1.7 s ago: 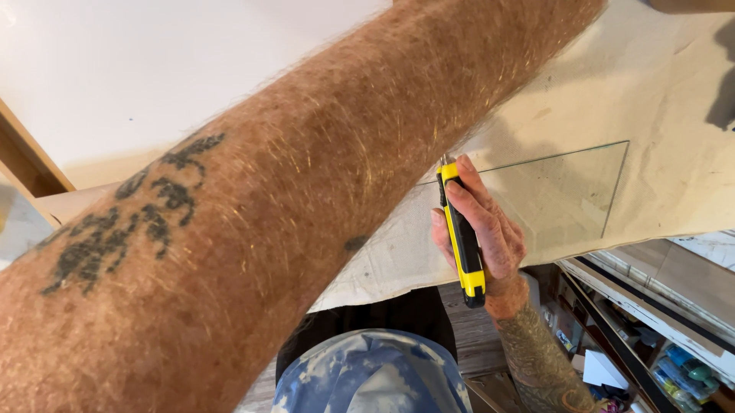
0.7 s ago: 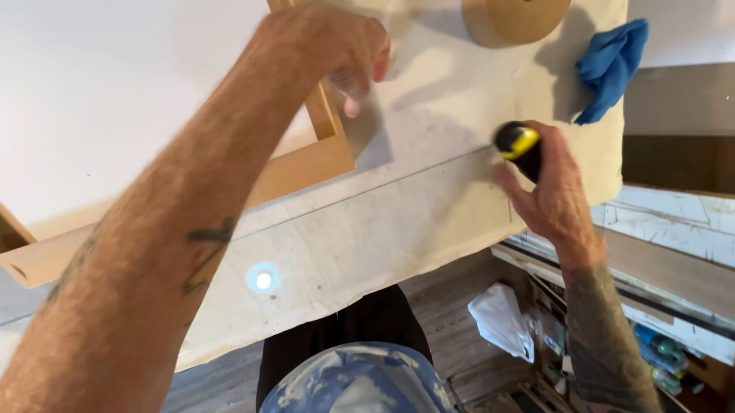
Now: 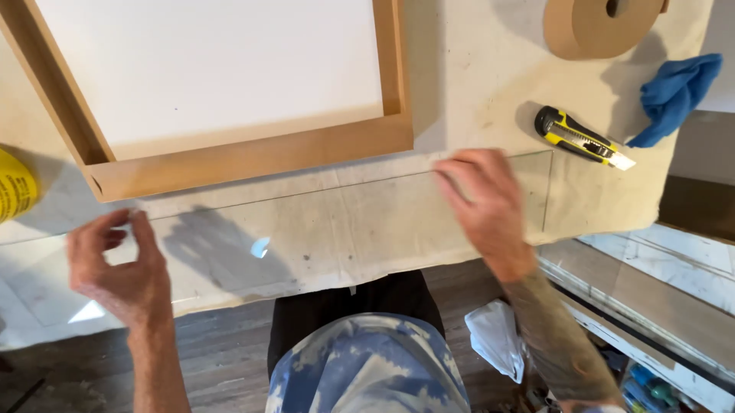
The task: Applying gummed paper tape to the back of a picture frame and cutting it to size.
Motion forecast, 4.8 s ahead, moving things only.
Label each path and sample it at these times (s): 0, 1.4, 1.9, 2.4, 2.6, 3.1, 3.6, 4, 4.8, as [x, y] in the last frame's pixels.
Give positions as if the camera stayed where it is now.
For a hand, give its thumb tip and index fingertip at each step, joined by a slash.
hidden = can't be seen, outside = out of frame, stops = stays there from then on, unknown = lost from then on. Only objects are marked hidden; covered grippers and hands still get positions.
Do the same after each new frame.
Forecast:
strip of brown gummed paper tape: [253, 158] [122, 170] [72, 182] [3, 197] outside [28, 195] [112, 173] [145, 160] [147, 160]
left hand: [136, 212]/[128, 215] [95, 197]/[77, 204] [94, 197]/[73, 198] [83, 199]/[62, 197] [78, 201]/[59, 197] [84, 199]/[84, 194] [95, 197]/[95, 195] [102, 195]/[96, 198] [114, 199]/[101, 204]
right hand: [441, 170]/[444, 164] [357, 155]/[356, 149] [255, 168]/[257, 166] [148, 188]/[147, 188] [108, 197]/[95, 196] [140, 189]/[119, 188] [252, 180]/[237, 169] [341, 164]/[336, 153] [348, 161]/[339, 152]

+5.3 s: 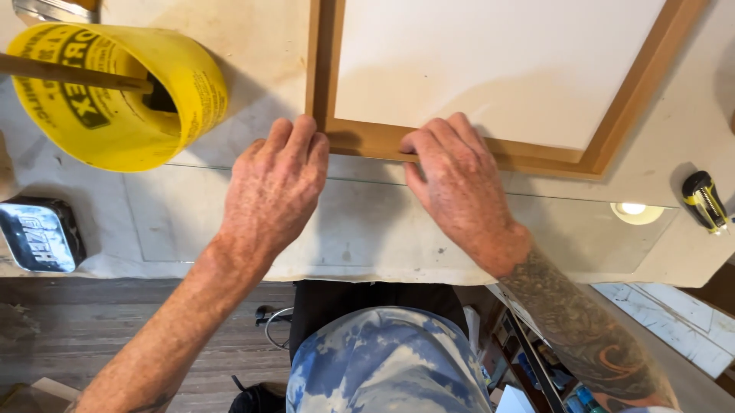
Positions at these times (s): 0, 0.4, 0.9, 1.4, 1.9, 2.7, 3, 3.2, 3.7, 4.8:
strip of brown gummed paper tape: [396, 143] [452, 149] [460, 150] [449, 152] [440, 155] [437, 146] [426, 144] [418, 143] [410, 145] [441, 153]
left hand: [295, 157]/[309, 149] [306, 146]/[294, 147] [314, 146]/[316, 143] [322, 150]/[317, 145] [315, 147]/[312, 151] [381, 140]/[386, 141] [377, 136]/[383, 144] [371, 137]/[383, 140] [388, 146]/[394, 148] [312, 139]/[305, 140]
right hand: [405, 163]/[408, 147] [349, 152]/[332, 136] [354, 151]/[349, 136] [488, 165]/[485, 157] [561, 182]/[569, 164] [459, 164]/[464, 151] [440, 160]/[445, 144] [437, 161]/[440, 147] [442, 152]/[438, 151] [566, 180]/[577, 165]

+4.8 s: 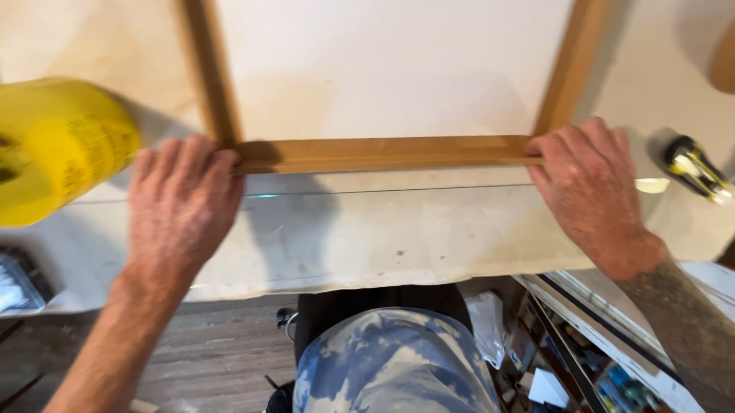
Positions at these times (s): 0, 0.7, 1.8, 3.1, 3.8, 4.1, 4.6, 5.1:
blue cloth: hidden hidden outside [507, 242] [365, 165] [343, 153] [331, 145] [306, 141]
left hand: [236, 160]/[226, 163] [236, 173]/[203, 174] [452, 228]/[457, 215] [493, 259]/[465, 222] [362, 229]/[370, 219] [354, 230]/[358, 220] [348, 231]/[354, 222] [340, 230]/[346, 220]
right hand: [529, 167]/[536, 150] [293, 159]/[282, 148] outside [485, 207]/[485, 193] [385, 169]/[367, 149] [382, 165]/[360, 147] stops

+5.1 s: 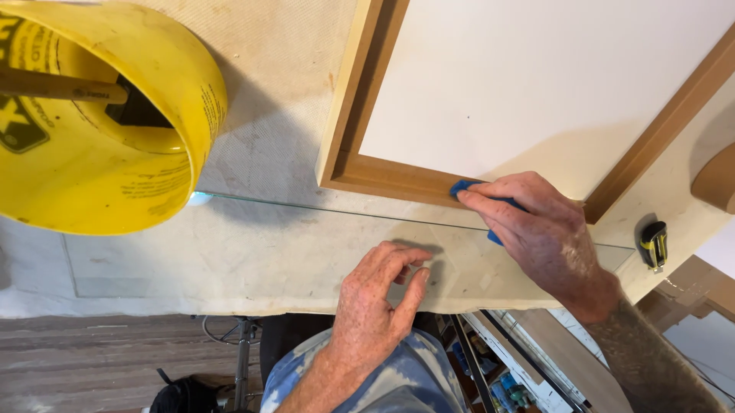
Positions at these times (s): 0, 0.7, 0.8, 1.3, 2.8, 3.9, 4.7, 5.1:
blue cloth: [477, 195] [422, 191] [408, 188] [380, 183] [498, 197] [593, 218] [584, 218] [639, 201]
left hand: [425, 270]/[431, 260] [437, 276]/[445, 266] [436, 277]/[443, 266] [428, 278]/[433, 272] [463, 257]/[476, 232] [541, 256]/[556, 228] [537, 253]/[558, 225] [544, 255]/[556, 224]
right hand: [475, 205]/[462, 193] [393, 186]/[415, 187] [379, 181]/[403, 184] [354, 178]/[373, 178] [503, 220]/[494, 206] [608, 236]/[603, 236] [608, 236]/[588, 224] [656, 219]/[637, 193]

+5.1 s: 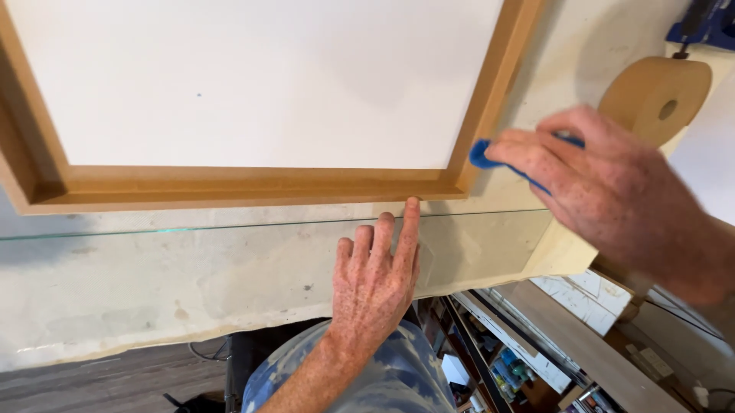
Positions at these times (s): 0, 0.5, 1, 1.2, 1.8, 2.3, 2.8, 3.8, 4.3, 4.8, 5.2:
blue cloth: [500, 158] [496, 172] [466, 196] [479, 177] [479, 221] [282, 237] [7, 264] outside outside [360, 326] [493, 284]
left hand: [413, 240]/[411, 202] [412, 240]/[414, 202] [412, 239]/[411, 201] [410, 240]/[412, 201] [365, 261]/[347, 218] [193, 324]/[157, 291] outside outside outside outside [180, 267]/[138, 257]
right hand: [526, 176]/[489, 149] [496, 190]/[461, 184] [478, 197]/[463, 183] [494, 194]/[461, 188] [460, 210]/[462, 191] [264, 221]/[252, 205] outside outside [20, 295]/outside [353, 324]/[354, 296] [509, 275]/[499, 243]

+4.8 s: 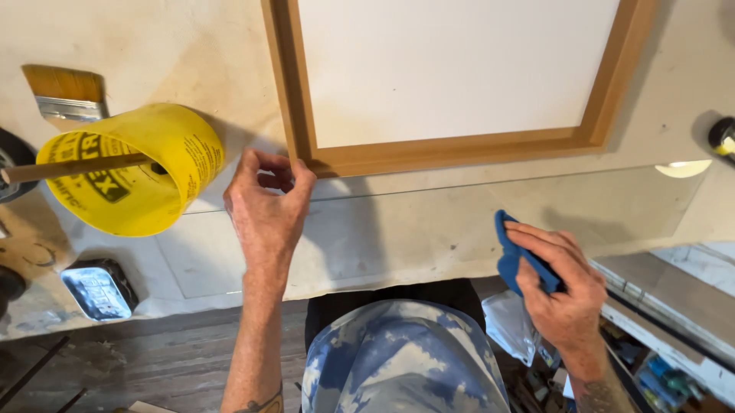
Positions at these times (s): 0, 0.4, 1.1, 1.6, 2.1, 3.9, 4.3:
blue cloth: [520, 258] [638, 234] [662, 112] outside outside outside outside
wooden picture frame with white backing: [450, 69] [450, 69] [450, 69] [450, 69] [450, 69] outside outside
left hand: [299, 162]/[285, 174] [400, 211]/[382, 202] [574, 197]/[581, 162] [574, 189]/[596, 153] [594, 217]/[579, 179] unknown
right hand: [516, 255]/[513, 236] [654, 224]/[639, 197] [646, 129]/[626, 126] [729, 119]/outside outside outside [540, 177]/[528, 180]

